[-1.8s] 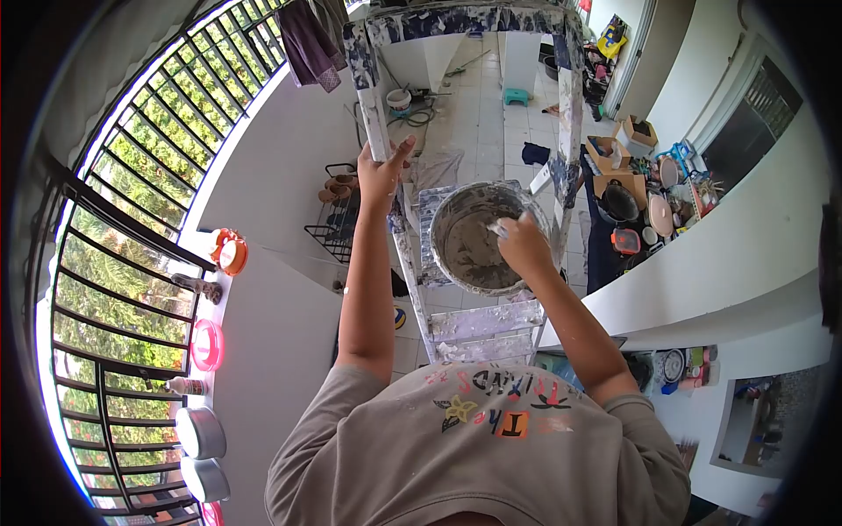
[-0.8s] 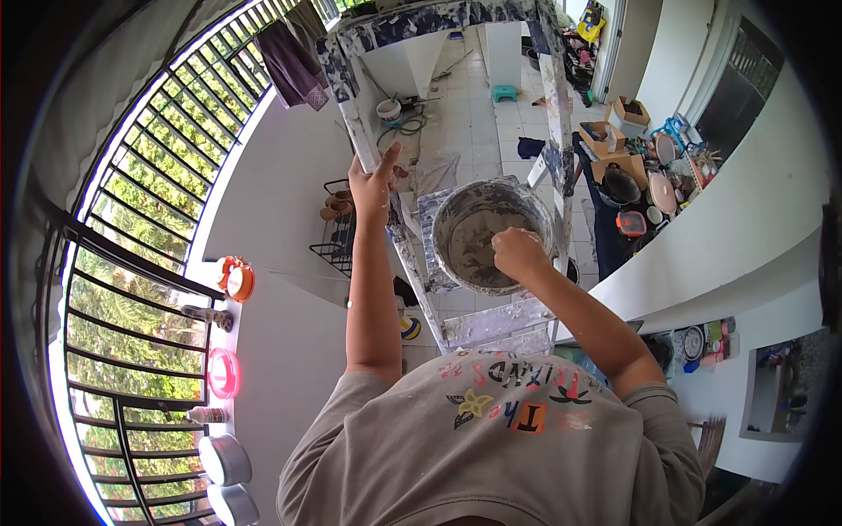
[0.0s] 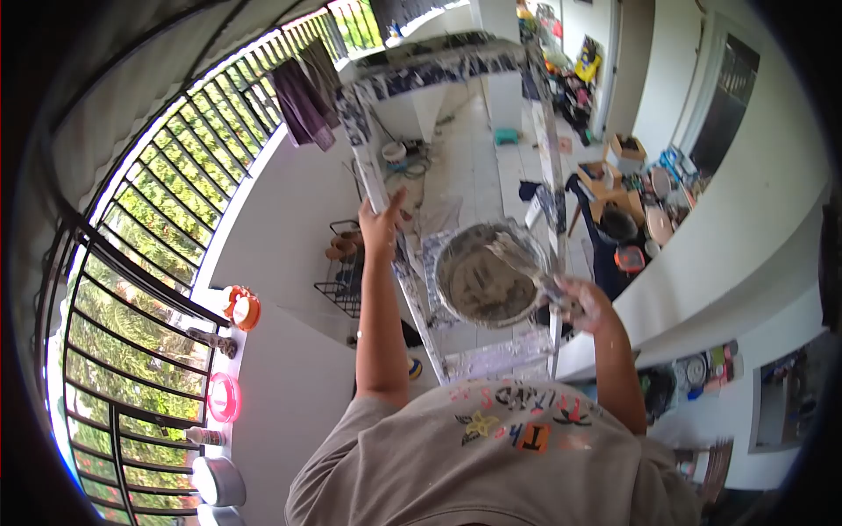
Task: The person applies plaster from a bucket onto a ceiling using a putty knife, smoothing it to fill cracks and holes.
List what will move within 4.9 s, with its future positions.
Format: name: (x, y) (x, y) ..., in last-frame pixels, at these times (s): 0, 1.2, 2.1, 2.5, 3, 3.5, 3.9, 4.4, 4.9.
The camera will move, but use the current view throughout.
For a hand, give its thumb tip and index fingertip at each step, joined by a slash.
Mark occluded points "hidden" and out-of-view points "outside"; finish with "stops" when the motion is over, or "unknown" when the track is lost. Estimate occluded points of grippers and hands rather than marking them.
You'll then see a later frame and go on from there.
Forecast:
left hand: (404, 190)/(393, 201) (396, 194)/(388, 193) (394, 191)/(389, 197) (394, 195)/(388, 197) (392, 193)/(388, 198) (383, 198)/(383, 201) (389, 197)/(383, 192) (389, 188)/(385, 184) (398, 196)/(395, 190)

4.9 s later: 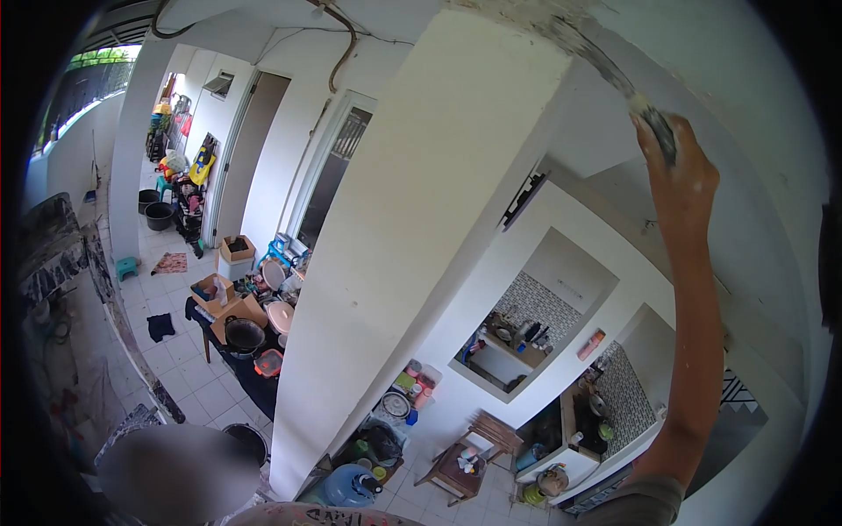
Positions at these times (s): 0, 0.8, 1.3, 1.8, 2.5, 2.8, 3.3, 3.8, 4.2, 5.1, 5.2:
plaster-covered putty knife: (625, 88) (616, 64) (563, 43) (634, 132) (612, 62) (646, 110) (630, 95) (473, 387) (212, 496) (151, 479) (156, 481)
right hand: (641, 124)/(657, 119) (629, 103)/(648, 104) (581, 82)/(606, 80) (654, 166)/(670, 157) (639, 105)/(655, 94) (664, 150)/(681, 143) (648, 131)/(668, 119) (472, 437)/(484, 414) (234, 503)/(232, 489) (160, 487)/(163, 486) (165, 486)/(166, 486)

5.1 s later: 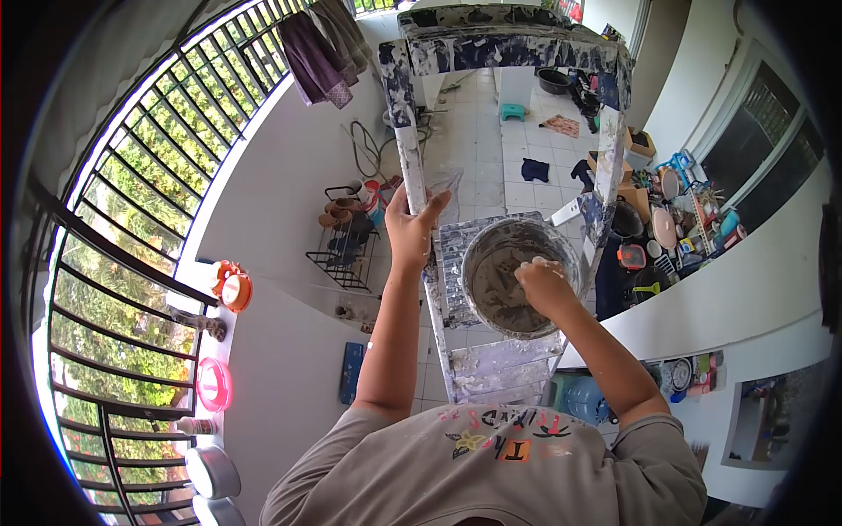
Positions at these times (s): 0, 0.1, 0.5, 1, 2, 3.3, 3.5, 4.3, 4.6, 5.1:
plaster-covered putty knife: (521, 271) (527, 275) (538, 274) (518, 273) (523, 297) (789, 365) hidden hidden hidden hidden
right hand: (526, 282)/(527, 283) (534, 284)/(533, 285) (555, 277)/(547, 272) (522, 286)/(523, 288) (533, 307)/(528, 308) (776, 406)/(801, 385) unknown

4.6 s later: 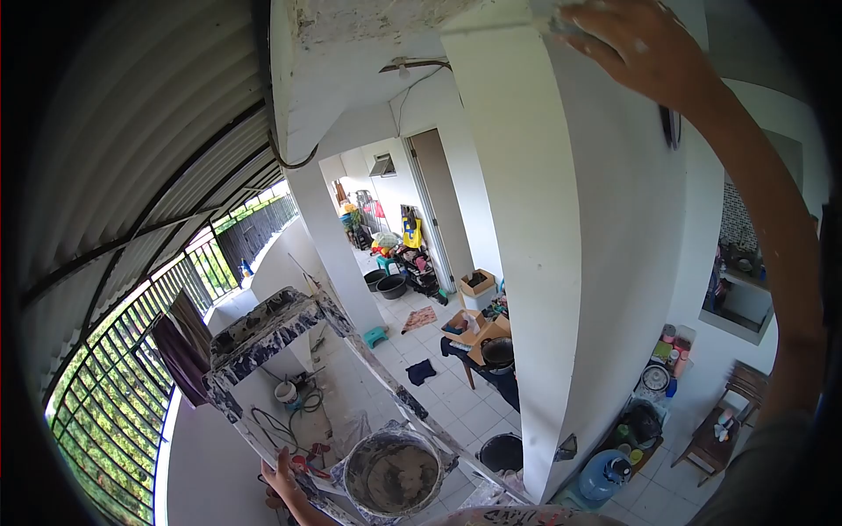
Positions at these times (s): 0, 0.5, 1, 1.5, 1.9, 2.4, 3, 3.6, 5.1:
plaster-covered putty knife: (533, 24) outside outside outside (551, 2) outside outside outside hidden
right hand: (579, 40)/(578, 16) (632, 6)/outside (597, 0)/outside outside (585, 15)/outside outside outside outside unknown

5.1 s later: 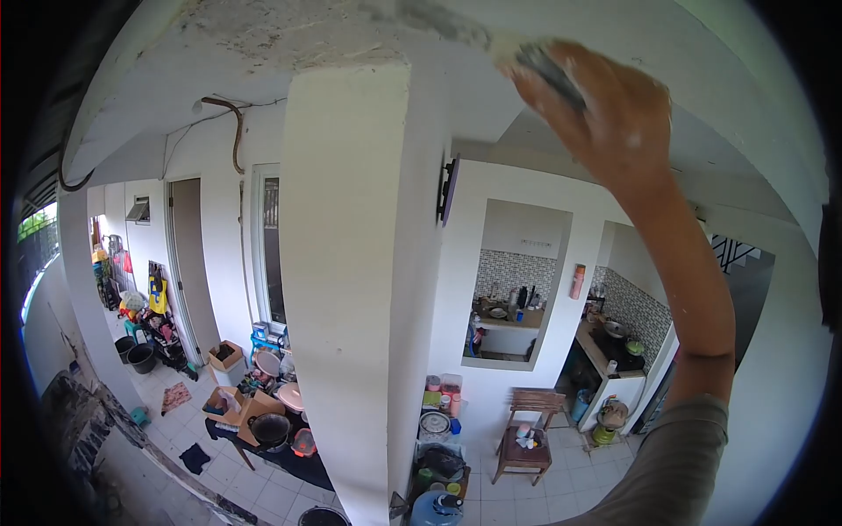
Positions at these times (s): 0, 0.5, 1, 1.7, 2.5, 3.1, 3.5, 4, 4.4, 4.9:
plaster-covered putty knife: hidden hidden (598, 14) (506, 368) outside outside outside outside outside outside

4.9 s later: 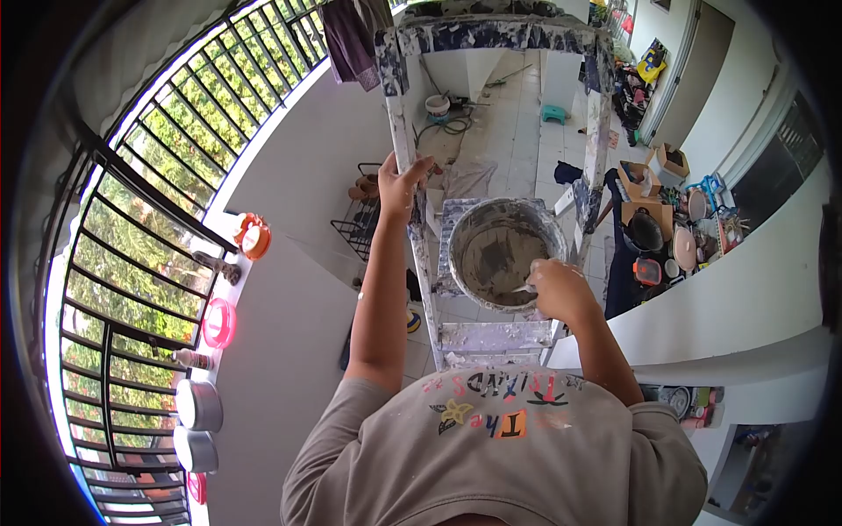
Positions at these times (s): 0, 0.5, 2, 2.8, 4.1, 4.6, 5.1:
plaster-covered putty knife: (529, 285) (534, 279) (523, 276) (548, 269) hidden hidden hidden
right hand: (540, 287)/(536, 284) (547, 280)/(543, 277) (540, 279)/(529, 274) (582, 288)/(566, 268) unknown

